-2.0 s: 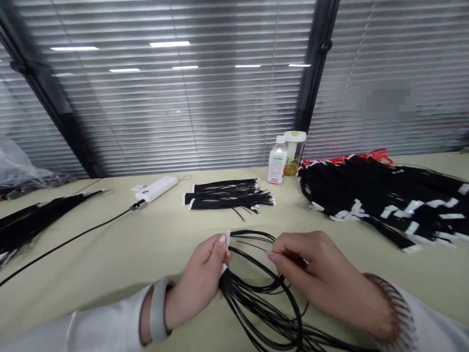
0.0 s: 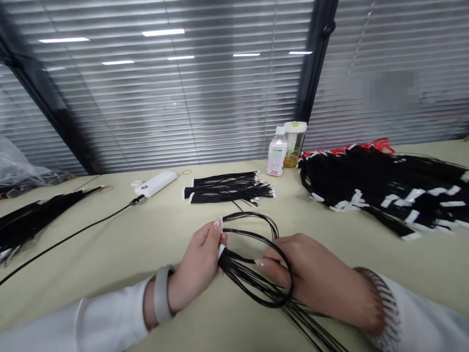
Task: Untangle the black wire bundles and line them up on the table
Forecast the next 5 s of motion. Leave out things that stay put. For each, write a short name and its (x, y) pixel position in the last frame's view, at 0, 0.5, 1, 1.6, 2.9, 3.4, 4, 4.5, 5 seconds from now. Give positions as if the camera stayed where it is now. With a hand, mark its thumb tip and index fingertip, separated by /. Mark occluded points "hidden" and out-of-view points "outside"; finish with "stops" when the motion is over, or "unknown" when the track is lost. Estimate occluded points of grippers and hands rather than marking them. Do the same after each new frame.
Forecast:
looped black wire bundle with white connectors: (256, 266) (263, 279) (264, 284) (264, 278) (272, 294) (273, 296) (274, 296) (262, 273) (267, 279)
left hand: (223, 219)/(224, 246) (232, 229)/(231, 253) (234, 228)/(231, 254) (234, 227)/(233, 252) (241, 243)/(237, 268) (241, 245)/(236, 269) (243, 249)/(238, 272) (233, 226)/(230, 249) (233, 232)/(232, 255)
right hand: (263, 261)/(283, 281) (253, 275)/(257, 286) (257, 267)/(264, 279) (312, 195)/(299, 178) (267, 247)/(280, 268) (267, 247)/(279, 269) (266, 245)/(273, 260) (267, 278)/(306, 298) (256, 280)/(278, 299)

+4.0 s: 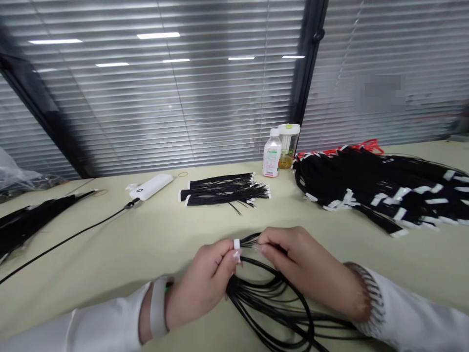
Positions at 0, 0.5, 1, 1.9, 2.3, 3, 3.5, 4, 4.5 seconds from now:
looped black wire bundle with white connectors: (268, 295) (257, 273) (261, 279) (265, 287) (266, 288) (260, 268) (262, 275) (266, 288) (268, 293)
left hand: (238, 250)/(233, 273) (228, 228)/(226, 251) (228, 234)/(227, 257) (232, 240)/(230, 262) (233, 241)/(230, 263) (230, 226)/(228, 249) (232, 229)/(231, 251) (232, 241)/(230, 264) (235, 244)/(233, 268)
right hand: (260, 245)/(267, 260) (261, 278)/(299, 295) (251, 281)/(272, 298) (251, 281)/(264, 295) (249, 277)/(257, 289) (285, 219)/(279, 219) (283, 218)/(277, 208) (267, 239)/(276, 256) (265, 242)/(276, 261)

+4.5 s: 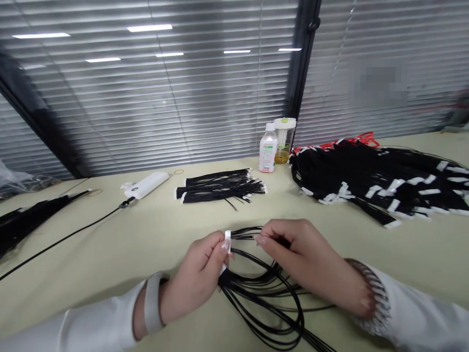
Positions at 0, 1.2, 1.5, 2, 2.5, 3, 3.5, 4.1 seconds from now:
looped black wire bundle with white connectors: (261, 287) (261, 288) (261, 288) (259, 286) (261, 292) (263, 296) (251, 269) (256, 274)
left hand: (228, 240)/(226, 264) (229, 240)/(227, 264) (230, 238)/(227, 265) (228, 234)/(225, 260) (232, 239)/(229, 265) (236, 243)/(233, 267) (219, 224)/(219, 247) (224, 229)/(223, 252)
right hand: (258, 237)/(269, 255) (262, 243)/(263, 257) (262, 244)/(264, 259) (264, 244)/(266, 260) (263, 246)/(267, 262) (259, 248)/(259, 259) (254, 269)/(287, 284) (250, 273)/(264, 289)

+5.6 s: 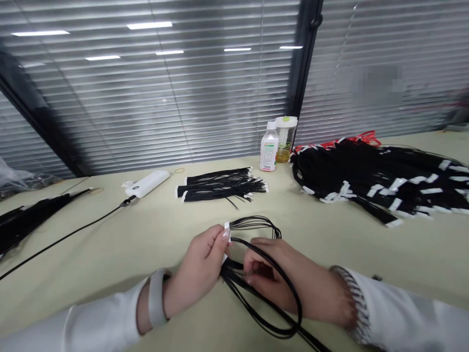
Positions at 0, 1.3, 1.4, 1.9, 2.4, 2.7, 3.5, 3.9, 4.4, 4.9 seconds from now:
looped black wire bundle with white connectors: (259, 277) (258, 276) (256, 276) (261, 282) (262, 283) (262, 283) (259, 279) (255, 270) (258, 269) (259, 267)
right hand: (253, 276)/(253, 278) (305, 196)/(295, 178) (294, 212)/(286, 188) (259, 234)/(269, 251) (259, 236)/(271, 254) (260, 235)/(273, 254) (264, 239)/(262, 233) (254, 265)/(284, 279) (250, 276)/(273, 289) (249, 275)/(269, 292)

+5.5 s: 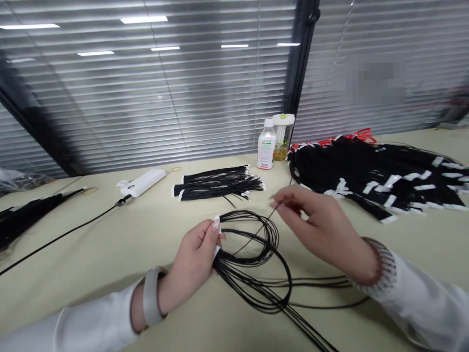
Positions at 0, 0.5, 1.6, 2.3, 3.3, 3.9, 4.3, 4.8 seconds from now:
looped black wire bundle with white connectors: (254, 265) (258, 281) (262, 290) (255, 269) (259, 279) (260, 281) (263, 287) (263, 287)
left hand: (221, 221)/(221, 245) (225, 231)/(225, 255) (233, 237)/(231, 262) (218, 225)/(221, 248) (229, 230)/(227, 254) (229, 233)/(227, 258) (232, 239)/(229, 264) (233, 242)/(230, 264)
right hand: (278, 207)/(271, 204) (260, 234)/(266, 248) (256, 238)/(261, 250) (249, 278)/(278, 289) (302, 202)/(292, 183) (261, 239)/(266, 253) (256, 241)/(265, 259) (256, 240)/(262, 258)

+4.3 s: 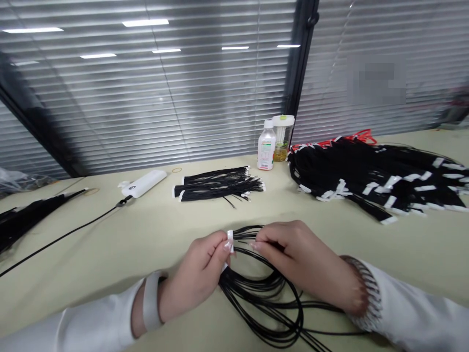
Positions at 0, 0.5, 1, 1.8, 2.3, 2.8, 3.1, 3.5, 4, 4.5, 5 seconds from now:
looped black wire bundle with white connectors: (262, 286) (261, 286) (258, 280) (250, 260) (241, 249) (246, 255) (252, 261) (253, 262) (246, 248) (254, 276) (254, 280)
left hand: (231, 240)/(228, 264) (232, 242)/(229, 264) (228, 233)/(225, 257) (214, 223)/(218, 246) (206, 214)/(211, 237) (208, 221)/(213, 245) (212, 225)/(218, 248) (217, 227)/(221, 248) (214, 216)/(218, 237) (224, 229)/(224, 252) (222, 227)/(223, 251)
right hand: (255, 241)/(264, 259) (254, 240)/(260, 258) (263, 242)/(265, 240) (249, 270)/(264, 282) (254, 272)/(251, 287) unknown

